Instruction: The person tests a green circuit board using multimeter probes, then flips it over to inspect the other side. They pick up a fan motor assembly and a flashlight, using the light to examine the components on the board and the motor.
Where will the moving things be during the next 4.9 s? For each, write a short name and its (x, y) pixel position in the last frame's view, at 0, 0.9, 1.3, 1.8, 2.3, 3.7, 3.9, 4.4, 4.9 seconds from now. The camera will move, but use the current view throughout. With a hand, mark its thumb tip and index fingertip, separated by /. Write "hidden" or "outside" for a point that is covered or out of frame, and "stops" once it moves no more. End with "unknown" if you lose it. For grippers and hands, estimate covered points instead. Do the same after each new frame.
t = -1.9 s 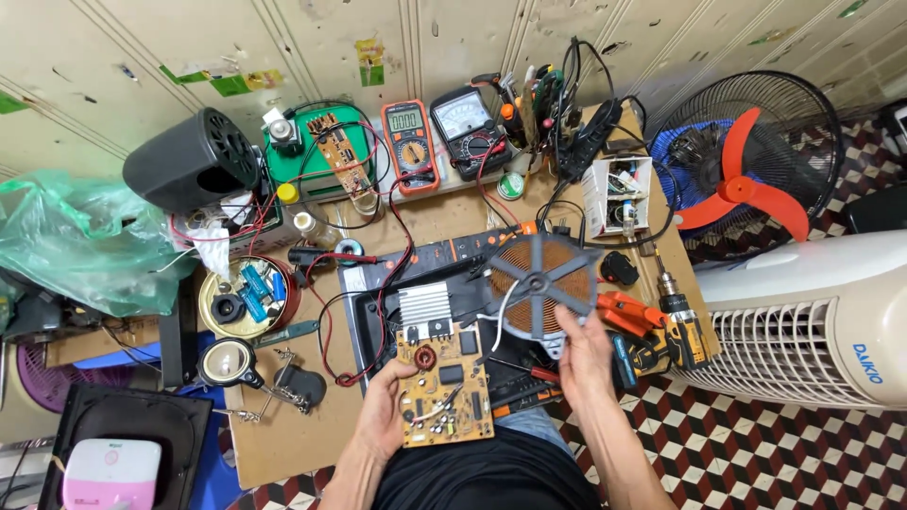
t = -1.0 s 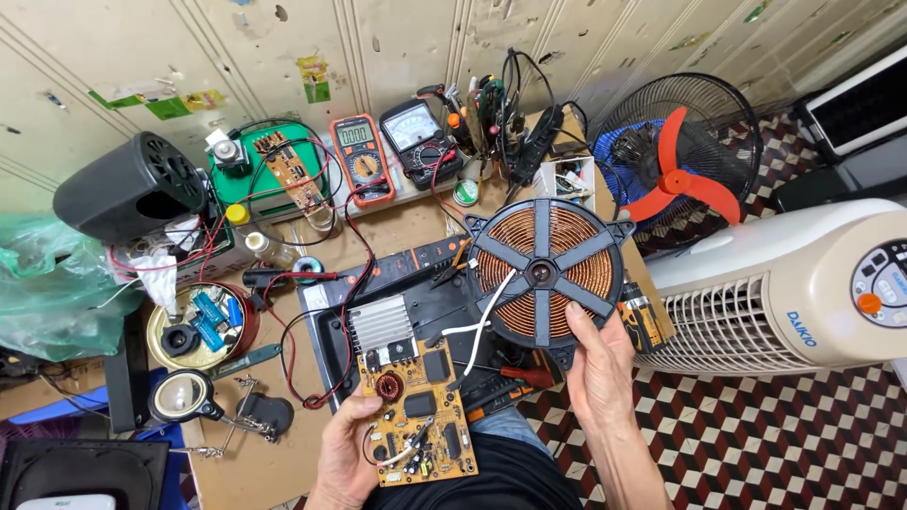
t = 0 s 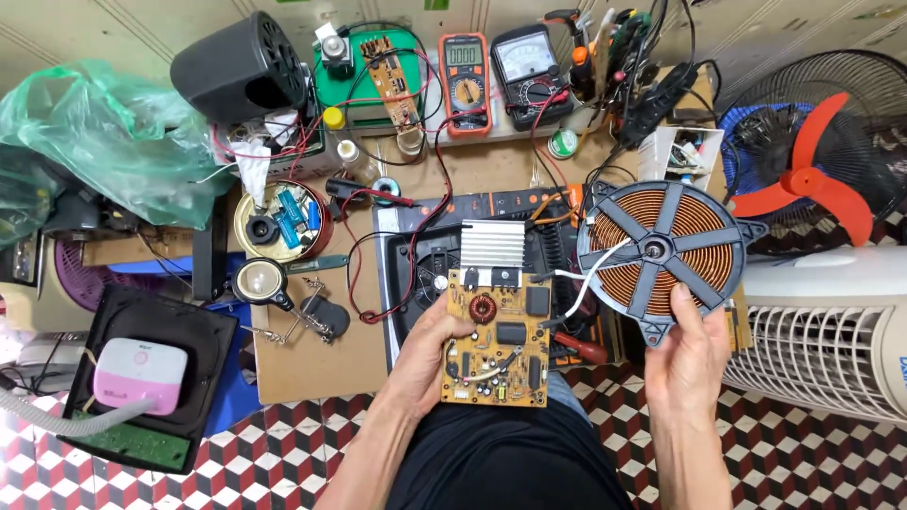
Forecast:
left hand: (470, 327)/(488, 288) (478, 309)/(486, 286) (450, 308)/(481, 277) (452, 297)/(481, 290) (462, 312)/(491, 283) stops

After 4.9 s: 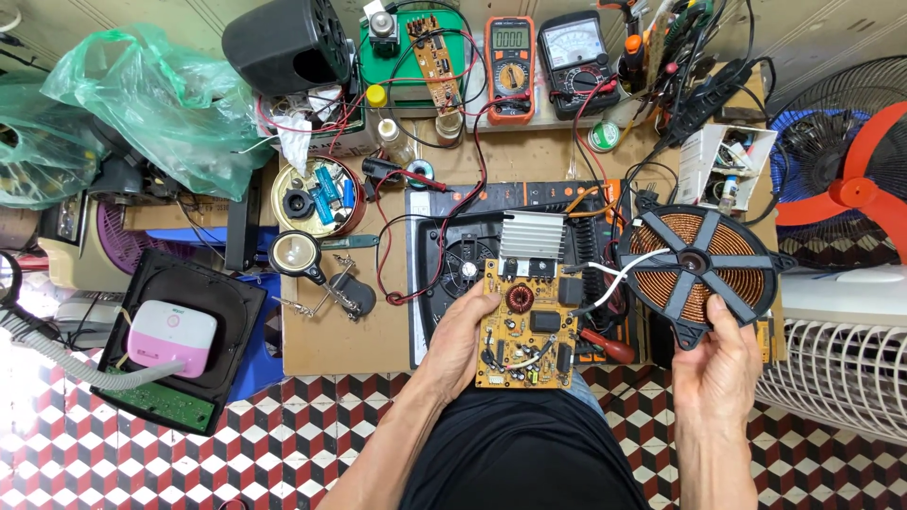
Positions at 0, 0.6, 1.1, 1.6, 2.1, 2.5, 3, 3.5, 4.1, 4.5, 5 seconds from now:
left hand: (496, 295)/(520, 277) (501, 296)/(525, 274) (474, 286)/(515, 284) (474, 286)/(514, 286) (474, 287)/(514, 285) (477, 288)/(518, 286) (480, 285)/(522, 285) stops

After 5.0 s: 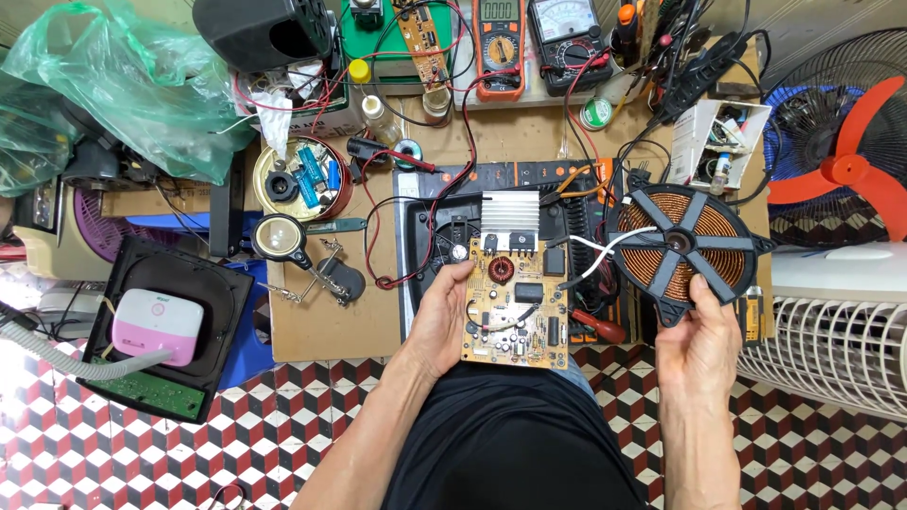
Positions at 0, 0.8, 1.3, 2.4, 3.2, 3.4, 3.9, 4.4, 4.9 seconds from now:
yellow-brown circuit board with heatsink: (514, 288) (525, 282) (523, 277) (544, 279) (443, 345) (424, 338) (429, 322) (377, 341) (414, 337)
round copper induction coil: (679, 242) (643, 244) (566, 250) (517, 245) (413, 354) (397, 345) (398, 323) (342, 350) (383, 347)
left hand: (468, 262)/(512, 264) (486, 251)/(530, 258) (506, 237)/(548, 264) (468, 242)/(410, 225) (418, 368)/(421, 343) (402, 365)/(408, 340) (400, 342)/(413, 323) (350, 371)/(357, 353) (384, 365)/(399, 342)
right hand: (694, 281)/(702, 268) (660, 284)/(658, 279) (588, 297)/(564, 284) (615, 216)/(553, 219) (530, 265)/(531, 282) (562, 258)/(556, 260) (513, 199)/(510, 179) (520, 280)/(517, 261) (441, 194)/(445, 213)

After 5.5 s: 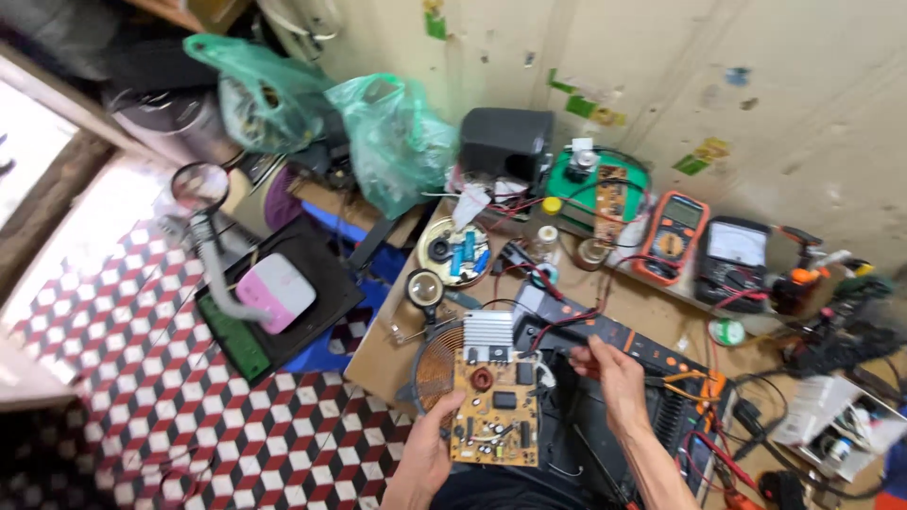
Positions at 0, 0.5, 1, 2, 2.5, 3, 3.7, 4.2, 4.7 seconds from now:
yellow-brown circuit board with heatsink: (495, 397) (500, 404) (508, 409) (468, 407) (452, 394) (468, 374) (467, 409) hidden hidden
round copper induction coil: (465, 371) (466, 388) (479, 389) (441, 393) (424, 386) (444, 356) (442, 387) hidden hidden
black flashlight with pink rim: (513, 258) (513, 258) (513, 258) (513, 258) (513, 258) (513, 258) (515, 253) (518, 246) (612, 357)
left hand: (458, 394)/(470, 383) (462, 407)/(471, 393) (476, 408)/(484, 397) (436, 411)/(453, 407) (418, 401)/(433, 394) (435, 370)/(446, 368) (423, 413)/(430, 411) unknown
right hand: (595, 342)/(581, 349) (530, 383)/(519, 380) (534, 390)/(523, 383) (510, 346)/(505, 338) (507, 310)/(510, 314) (526, 250)/(530, 237) (514, 262)/(529, 250) (519, 259)/(533, 233) (629, 359)/(626, 352)

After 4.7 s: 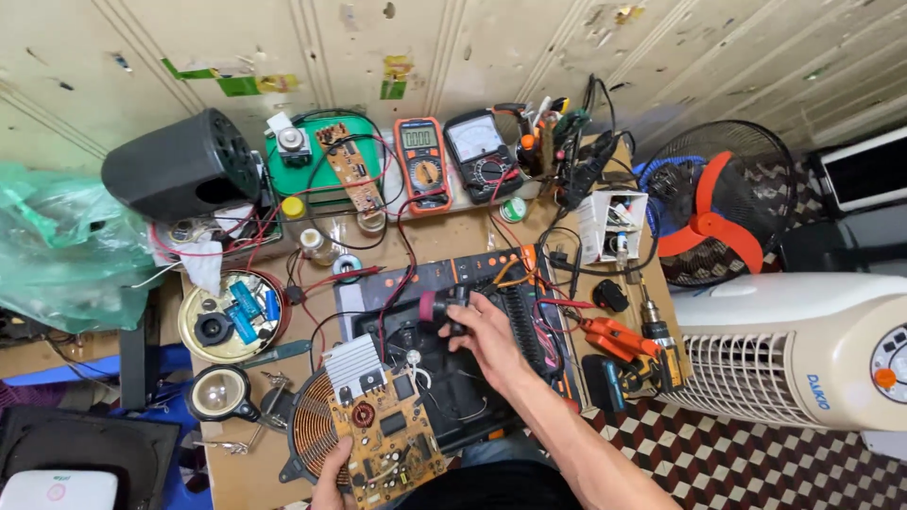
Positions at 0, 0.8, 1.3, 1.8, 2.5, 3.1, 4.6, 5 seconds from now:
yellow-brown circuit board with heatsink: hidden (448, 403) (451, 403) (452, 400) (450, 396) (449, 395) (441, 366) (426, 340)
round copper induction coil: hidden (415, 399) (419, 403) (419, 398) (417, 395) (419, 395) (395, 362) (372, 346)
black flashlight with pink rim: (446, 306) (523, 304) (530, 302) (535, 299) (527, 288) (531, 285) (534, 339) (536, 315)
right hand: (455, 309)/(451, 297) (552, 309)/(527, 271) (557, 304)/(529, 276) (559, 297)/(535, 278) (551, 288)/(538, 256) (557, 286)/(538, 255) (540, 355)/(548, 290) (565, 327)/(542, 288)

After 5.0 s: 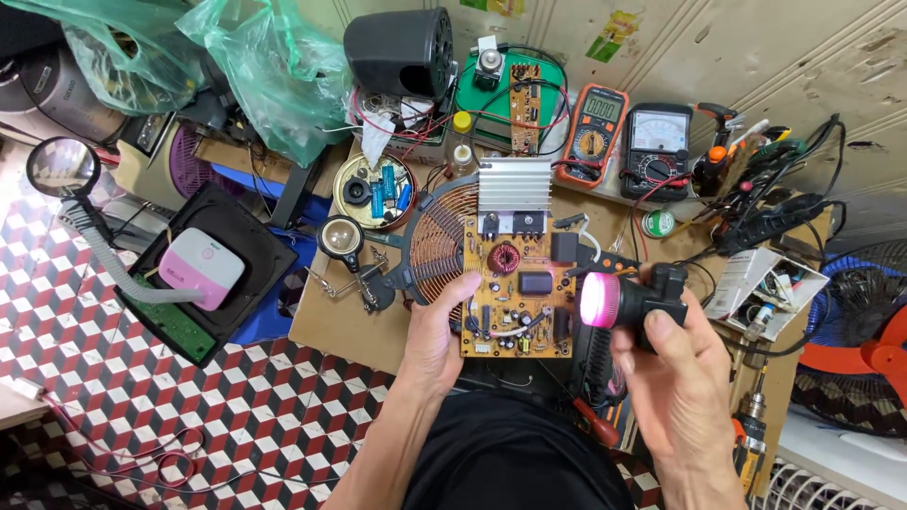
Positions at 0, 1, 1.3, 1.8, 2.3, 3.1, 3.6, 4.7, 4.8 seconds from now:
yellow-brown circuit board with heatsink: (517, 269) (513, 262) (512, 263) (514, 264) (512, 265) (515, 267) (518, 274) (547, 341) (547, 338)
round copper induction coil: (472, 248) (468, 247) (467, 247) (467, 247) (468, 251) (467, 251) (475, 257) (503, 278) (505, 276)
black flashlight with pink rim: (633, 302) (592, 373) (552, 410) (564, 412) (575, 414) (568, 406) (565, 359) (528, 234) (527, 235)
left hand: (472, 282)/(480, 264) (469, 276)/(481, 265) (468, 277)/(481, 269) (469, 277)/(479, 264) (468, 278)/(479, 266) (468, 282)/(476, 264) (471, 285)/(483, 269) (514, 323)/(508, 286) (520, 320)/(513, 285)
right hand: (660, 318)/(655, 278) (554, 376)/(613, 332) (514, 414)/(562, 369) (524, 411)/(574, 378) (534, 411)/(588, 380) (533, 421)/(579, 375) (562, 384)/(552, 323) (507, 253)/(509, 229) (510, 254)/(514, 233)

